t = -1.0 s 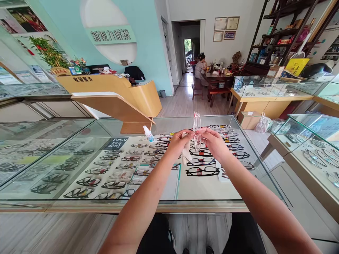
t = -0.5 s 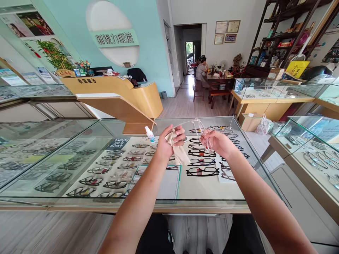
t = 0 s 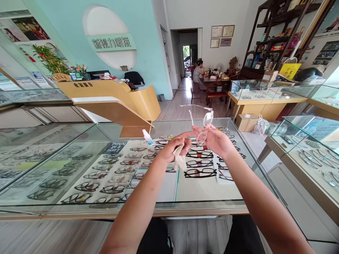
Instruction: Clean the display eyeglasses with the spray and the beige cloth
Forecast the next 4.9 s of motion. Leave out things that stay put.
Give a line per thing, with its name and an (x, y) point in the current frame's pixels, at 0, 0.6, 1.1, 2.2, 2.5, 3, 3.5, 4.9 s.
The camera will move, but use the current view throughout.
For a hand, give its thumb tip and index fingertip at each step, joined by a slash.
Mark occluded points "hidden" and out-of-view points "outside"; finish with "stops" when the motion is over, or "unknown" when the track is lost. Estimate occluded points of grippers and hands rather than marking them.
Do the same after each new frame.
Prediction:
clear pink-framed eyeglasses: (205, 127) (211, 121) (211, 123) (212, 123) (208, 126) (200, 132) (193, 136) (201, 131)
beige cleaning cloth: (180, 158) (178, 151) (164, 144) (162, 146) (172, 149) (181, 154) (175, 154) (153, 149)
small white spray bottle: (148, 138) (148, 138) (145, 135) (149, 129) (170, 129) (176, 133) (176, 137) (145, 129)
left hand: (185, 138)/(196, 136) (177, 129)/(182, 124) (149, 128)/(145, 129) (158, 125)/(155, 126) (174, 125)/(174, 128) (181, 131)/(182, 131) (182, 131)/(183, 140) (150, 126)/(149, 130)
right hand: (207, 127)/(207, 129) (212, 124)/(213, 126) (213, 124)/(215, 127) (214, 127)/(215, 128) (210, 129)/(211, 132) (201, 133)/(203, 136) (193, 141)/(194, 142) (204, 130)/(204, 133)

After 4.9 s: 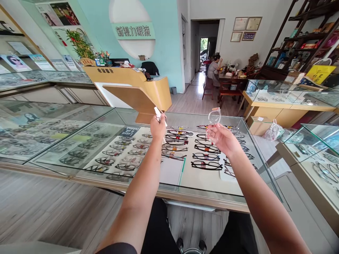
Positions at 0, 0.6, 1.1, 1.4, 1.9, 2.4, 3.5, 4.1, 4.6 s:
beige cleaning cloth: (164, 137) (162, 128) (160, 122) (169, 129) (193, 134) (198, 138) (202, 143) (205, 141) (204, 140)
small white spray bottle: (159, 116) (160, 123) (159, 123) (160, 123) stops
left hand: (163, 115)/(162, 119) (164, 124)/(160, 125) (164, 120)/(152, 117) (165, 117)/(163, 111) (198, 125)/(194, 123) (201, 126)/(198, 128) (207, 133)/(208, 138) (210, 139)/(211, 138) (212, 139)/(211, 135)
right hand: (216, 124)/(216, 127) (219, 123)/(218, 126) (218, 123)/(218, 127) (218, 123)/(217, 128) (215, 125)/(215, 130) (213, 126)/(214, 129) (211, 125)/(207, 127) (212, 125)/(209, 128) (212, 126)/(210, 130)

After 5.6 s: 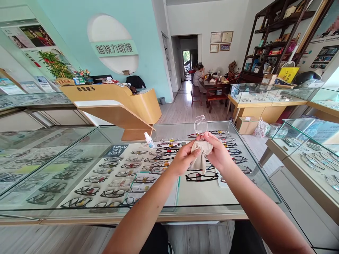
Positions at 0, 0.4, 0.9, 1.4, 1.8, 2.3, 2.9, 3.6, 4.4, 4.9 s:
beige cleaning cloth: (200, 153) (195, 154) (197, 154) (198, 155) (199, 153) (198, 152) (196, 155) (197, 153) (193, 156) (200, 155)
left hand: (202, 149)/(206, 145) (202, 148)/(201, 145) (196, 144)/(200, 146) (196, 144)/(201, 145) (202, 152)/(205, 143) (205, 153)/(203, 147) (199, 145)/(200, 147) (204, 153)/(203, 148) (199, 144)/(198, 145) (202, 151)/(206, 144)
right hand: (204, 134)/(204, 139) (200, 137)/(201, 143) (199, 139)/(199, 143) (202, 136)/(202, 142) (204, 135)/(204, 140) (202, 137)/(203, 141) (200, 138)/(200, 143) (202, 137)/(201, 141) (198, 140)/(199, 144) (204, 135)/(201, 140)

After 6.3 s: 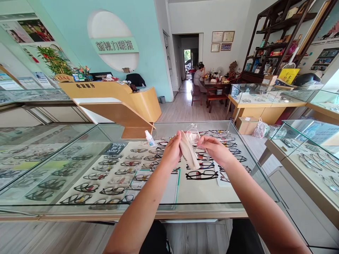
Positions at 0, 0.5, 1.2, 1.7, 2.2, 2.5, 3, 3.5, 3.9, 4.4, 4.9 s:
clear pink-framed eyeglasses: (194, 139) (193, 145) (195, 144) (195, 144) (195, 144) (195, 144) (195, 145) (196, 146) (195, 145) (191, 146) (191, 145)
left hand: (182, 130)/(190, 135) (182, 131)/(190, 133) (187, 134)/(194, 136) (185, 133)/(192, 137) (191, 138)/(194, 137) (195, 142)/(195, 134) (195, 141)/(197, 137) (196, 144)/(197, 136) (196, 142)/(198, 138) (194, 141)/(192, 141) (186, 136)/(190, 138)
right hand: (198, 144)/(200, 146) (194, 147)/(196, 150) (195, 144)/(199, 148) (195, 146)/(198, 149) (197, 143)/(200, 147) (198, 142)/(201, 147) (198, 143)/(199, 147) (196, 143)/(197, 147) (196, 142)/(195, 149) (193, 146)/(189, 149) (194, 143)/(195, 150)

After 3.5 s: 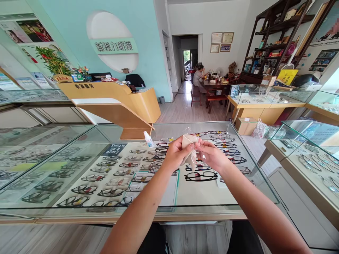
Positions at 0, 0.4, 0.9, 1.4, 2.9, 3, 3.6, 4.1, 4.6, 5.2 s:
clear pink-framed eyeglasses: (195, 147) (194, 146) (190, 147) (190, 146) (191, 151) (190, 151) (189, 151) (187, 148) (204, 134) (194, 143)
beige cleaning cloth: (190, 147) (189, 148) (185, 145) (187, 147) (185, 148) (184, 150) (185, 146) (184, 153) (181, 147) (187, 149)
left hand: (195, 145)/(196, 137) (195, 143)/(197, 139) (193, 142)/(192, 142) (185, 137)/(189, 139) (190, 139)/(188, 135) (188, 138)/(185, 137) (191, 142)/(181, 134) (179, 135)/(176, 136) (173, 131)/(173, 132) (181, 133)/(184, 129)
right hand: (195, 144)/(196, 149) (195, 143)/(194, 150) (192, 148)/(188, 150) (194, 145)/(194, 151) (191, 146)/(188, 150) (189, 147)/(187, 151) (192, 146)/(189, 148) (188, 149)/(188, 156) (209, 132)/(207, 140) (196, 150)/(195, 156)

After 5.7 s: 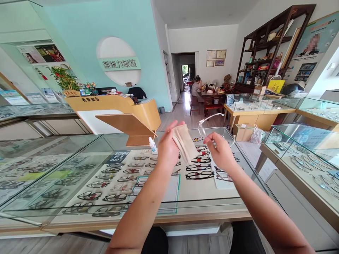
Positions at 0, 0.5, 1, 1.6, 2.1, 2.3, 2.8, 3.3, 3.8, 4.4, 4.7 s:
clear pink-framed eyeglasses: (206, 133) (209, 123) (205, 124) (195, 107) (194, 102) stops
beige cleaning cloth: (184, 142) hidden hidden (166, 115) (165, 115) (165, 115) (164, 115) (164, 115) (171, 115) (171, 117) (172, 119)
left hand: (174, 125)/(179, 122) (205, 132)/(198, 106) (201, 131)/(197, 111) (190, 118)/(173, 98) (186, 112)/(169, 98) (186, 111)/(169, 97) (186, 112)/(168, 97) (186, 112)/(168, 99) (189, 111)/(174, 97) (192, 112)/(165, 98) (193, 114)/(166, 100)
right hand: (206, 138)/(205, 144) (212, 116)/(214, 126) (217, 114)/(210, 122) (206, 118)/(214, 102) (205, 112)/(215, 99) (206, 112)/(215, 100) (204, 111)/(210, 98) (203, 112)/(208, 104) (202, 114)/(212, 94) (203, 113)/(210, 93) (207, 111)/(209, 95)

